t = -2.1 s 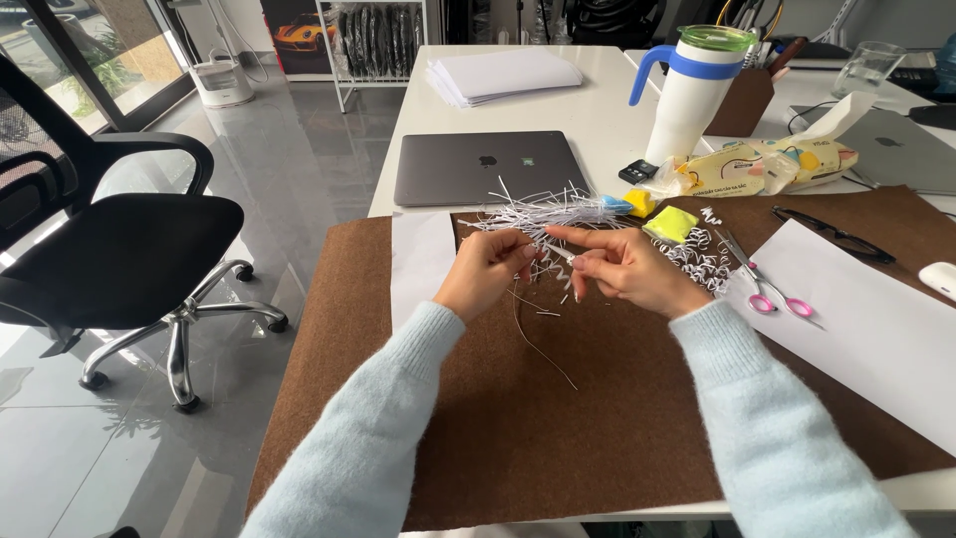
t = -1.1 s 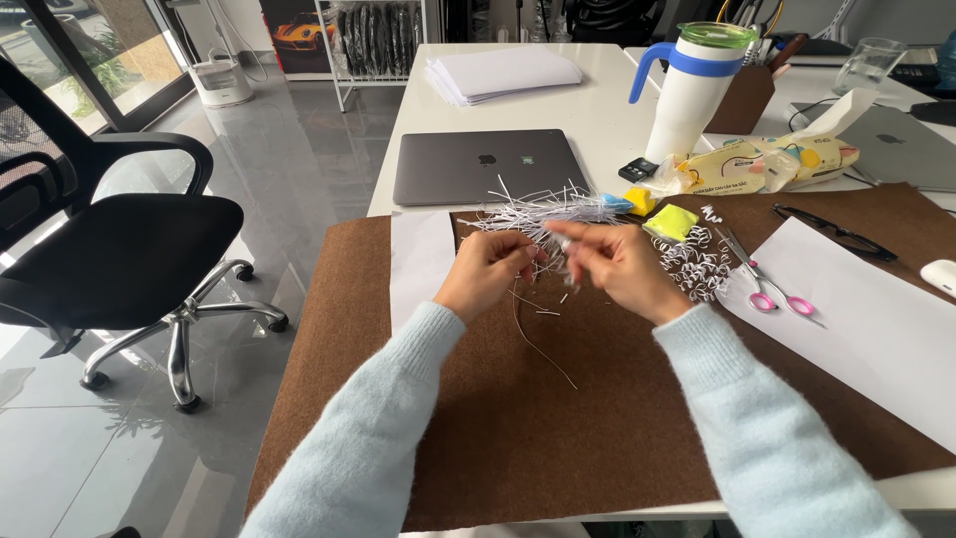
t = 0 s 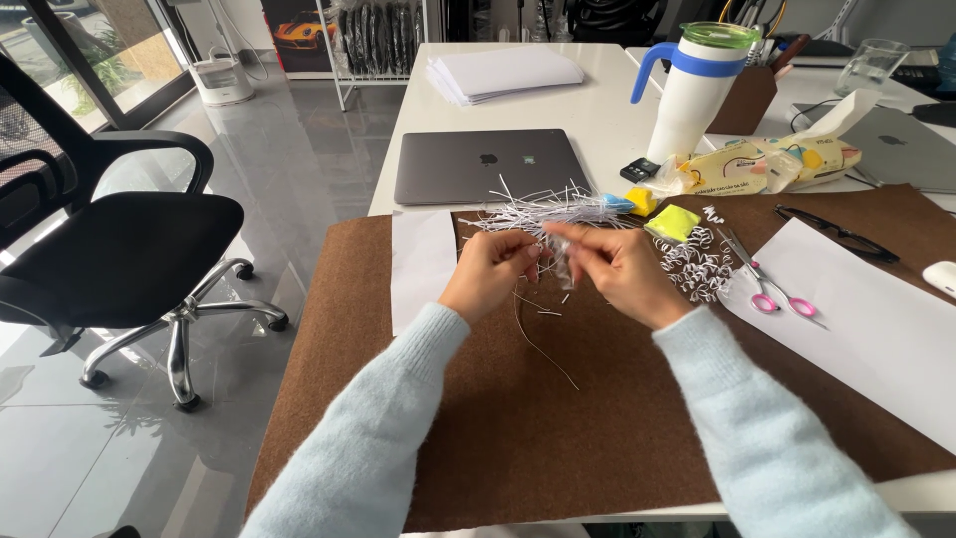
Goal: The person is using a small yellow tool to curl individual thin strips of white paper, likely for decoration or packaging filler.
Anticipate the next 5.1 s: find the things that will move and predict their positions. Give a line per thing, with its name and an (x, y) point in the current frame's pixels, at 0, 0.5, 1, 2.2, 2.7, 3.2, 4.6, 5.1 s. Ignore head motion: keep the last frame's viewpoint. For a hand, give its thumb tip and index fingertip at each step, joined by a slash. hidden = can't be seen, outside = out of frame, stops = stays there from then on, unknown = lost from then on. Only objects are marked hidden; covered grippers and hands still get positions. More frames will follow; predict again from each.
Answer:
yellow curling tool with white tips: (572, 254) (605, 241) (578, 258) (567, 313) (586, 321) (587, 300) (572, 257) (565, 265)
thin white paper strip: hidden hidden hidden (521, 251) (543, 289) (548, 294) (542, 250) (536, 252)
left hand: (535, 250)/(547, 255) (530, 244)/(538, 244) (538, 252)/(549, 251) (515, 250)/(522, 243) (535, 285)/(541, 281) (535, 289)/(542, 285) (530, 249)/(535, 255) (531, 250)/(535, 256)
right hand: (575, 247)/(544, 224) (610, 245)/(582, 205) (578, 255)/(546, 235) (570, 311)/(547, 308) (589, 322)/(559, 310) (588, 295)/(559, 296) (570, 260)/(538, 232) (563, 267)/(534, 237)

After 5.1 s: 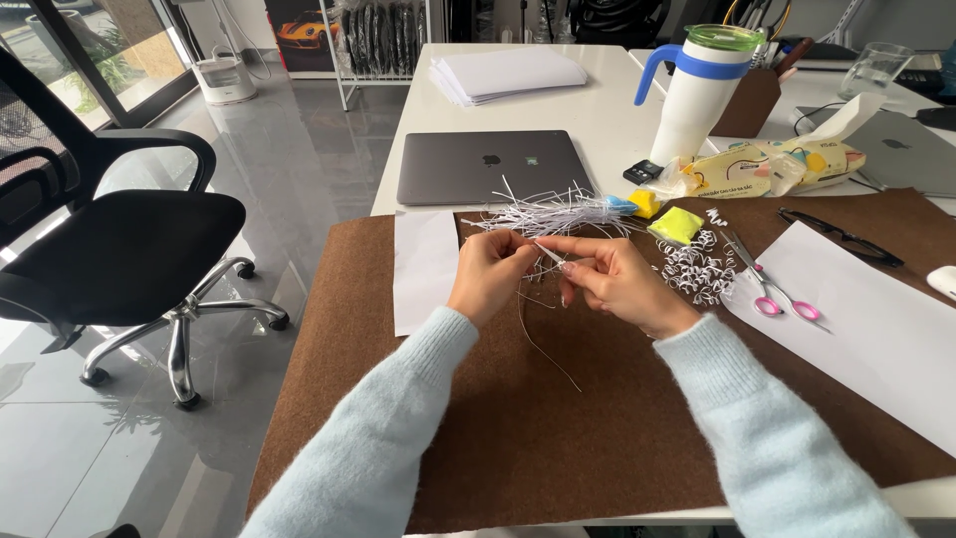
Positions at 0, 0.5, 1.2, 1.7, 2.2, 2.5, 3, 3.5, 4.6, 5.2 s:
yellow curling tool with white tips: (568, 267) (583, 252) (597, 242) (582, 277) (593, 265) (596, 264) (601, 262) (562, 272) (591, 287) (692, 258)
thin white paper strip: (538, 254) (550, 243) (547, 255) (546, 265) (564, 252) hidden hidden hidden hidden hidden
thin white paper strip: hidden hidden hidden hidden hidden hidden hidden (533, 264) (539, 236) (532, 239)
left hand: (533, 252)/(537, 258) (531, 248)/(538, 256) (530, 252)/(537, 258) (533, 258)/(537, 256) (537, 255)/(543, 249) (528, 252)/(535, 250) (511, 247)/(521, 239) (529, 274)/(535, 255) (530, 232)/(542, 239) (515, 222)/(531, 228)
right hand: (565, 269)/(536, 239) (584, 258)/(558, 219) (603, 237)/(573, 207) (576, 277)/(548, 254) (595, 268)/(568, 248) (742, 290)/(708, 264) (604, 265)/(582, 243) (569, 275)/(543, 266) (566, 246)/(546, 225) (699, 210)/(702, 191)

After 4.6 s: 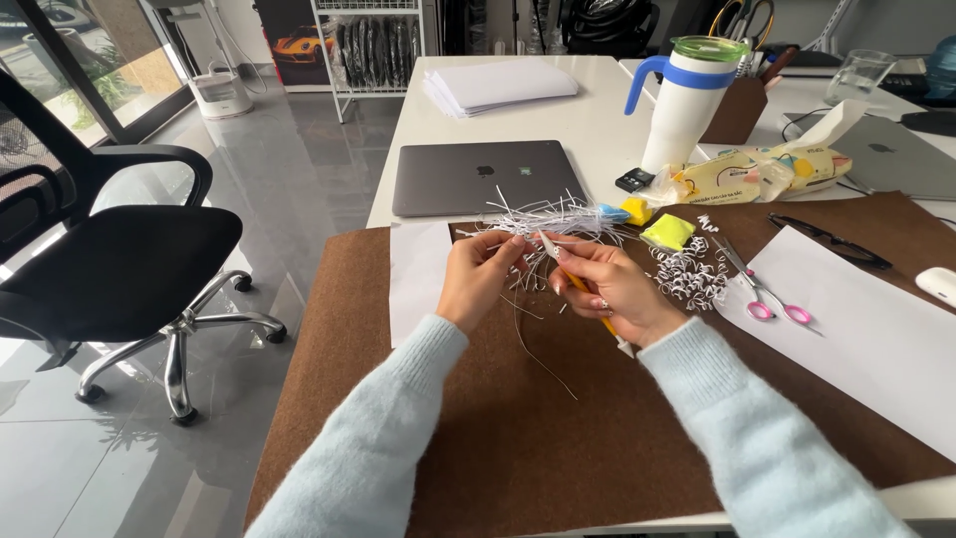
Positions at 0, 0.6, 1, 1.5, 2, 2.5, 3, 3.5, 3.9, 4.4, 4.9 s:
yellow curling tool with white tips: (586, 294) (685, 264) (613, 242) (593, 272) (602, 278) (563, 273) (617, 237) (581, 268) (582, 244) (611, 244) (577, 286)
thin white paper strip: (533, 245) (526, 248) (535, 260) (547, 261) (545, 261) (547, 283) (535, 263) (545, 268) (550, 256) (544, 264) (544, 276)
left hand: (524, 241)/(536, 248) (509, 232)/(525, 238) (520, 235)/(533, 243) (529, 247)/(543, 254) (528, 255)/(539, 253) (528, 261)/(537, 262) (517, 257)/(526, 256) (530, 259)/(537, 256) (527, 268)/(537, 273) stops
right hand: (560, 255)/(540, 234) (690, 217)/(692, 198) (598, 237)/(583, 208) (574, 254)/(552, 228) (575, 250)/(553, 216) (555, 271)/(532, 243) (615, 240)/(599, 204) (580, 270)/(548, 234) (589, 242)/(564, 214) (611, 251)/(595, 210) (567, 283)/(547, 270)

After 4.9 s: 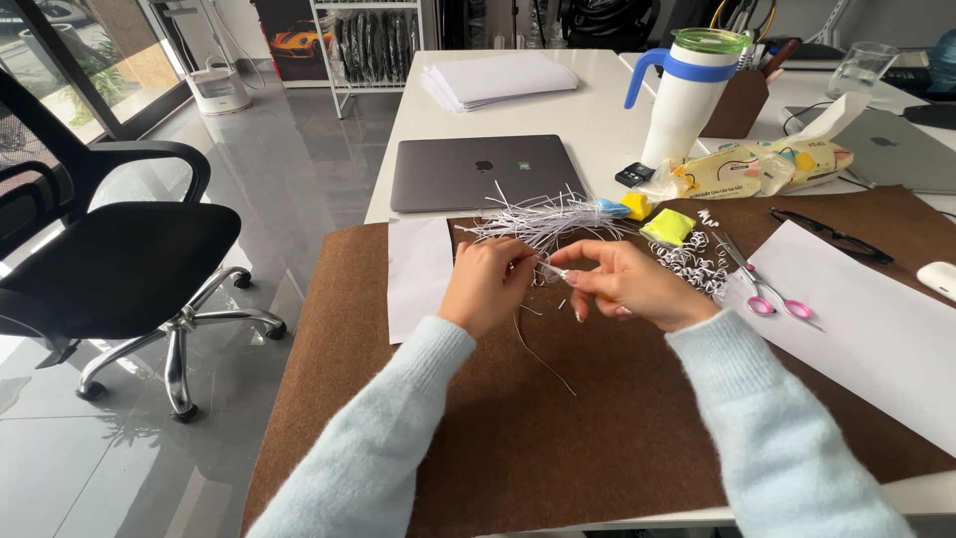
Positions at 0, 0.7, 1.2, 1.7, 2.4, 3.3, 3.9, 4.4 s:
yellow curling tool with white tips: (577, 281) (605, 266) (575, 267) (582, 266) (592, 265) (583, 280) (599, 295) (634, 228)
long thin white paper strip: (530, 351) (530, 351) (530, 351) (530, 351) (530, 351) (506, 344) (507, 297) (514, 297)
left hand: (529, 261)/(537, 261) (528, 263)/(533, 263) (536, 268)/(542, 266) (526, 263)/(525, 279) (516, 285)/(505, 290) (527, 304)/(514, 305) (541, 270)/(538, 272) (533, 278)/(536, 280)
right hand: (567, 277)/(547, 265) (598, 267)/(576, 241) (576, 269)/(542, 249) (778, 301)/(753, 257) (595, 267)/(581, 256) (578, 277)/(562, 262) (571, 268)/(549, 257) (632, 220)/(624, 198)

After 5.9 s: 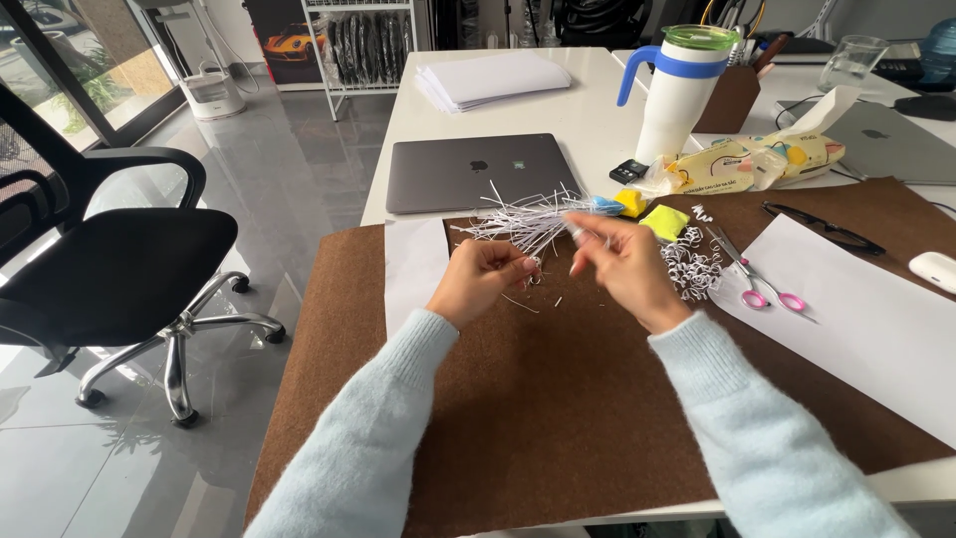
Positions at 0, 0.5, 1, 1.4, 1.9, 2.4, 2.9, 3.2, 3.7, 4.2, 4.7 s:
yellow curling tool with white tips: (589, 244) (717, 188) (598, 259) (595, 278) (563, 275) (689, 212) (578, 253) (561, 261) (645, 234) (565, 264) (558, 265)
long thin white paper strip: (542, 257) (523, 270) (529, 265) (533, 271) (536, 285) (513, 260) (531, 263) (543, 269) (547, 251) (550, 276) (542, 279)
left hand: (534, 263)/(534, 275) (517, 257)/(513, 271) (526, 251)/(534, 252) (524, 261)/(530, 259) (523, 264)/(530, 267) (489, 251)/(499, 266) (515, 251)/(523, 246) (532, 262)/(538, 262) (505, 251)/(514, 246) (525, 253)/(534, 249) (525, 258)/(533, 256)
right hand: (577, 237)/(562, 215) (712, 179)/(721, 153) (590, 251)/(571, 222) (567, 255)/(546, 229) (552, 271)/(529, 246) (688, 215)/(709, 169) (575, 255)/(551, 212) (559, 261)/(532, 238) (630, 248)/(618, 211) (568, 271)/(537, 243) (558, 263)/(530, 242)

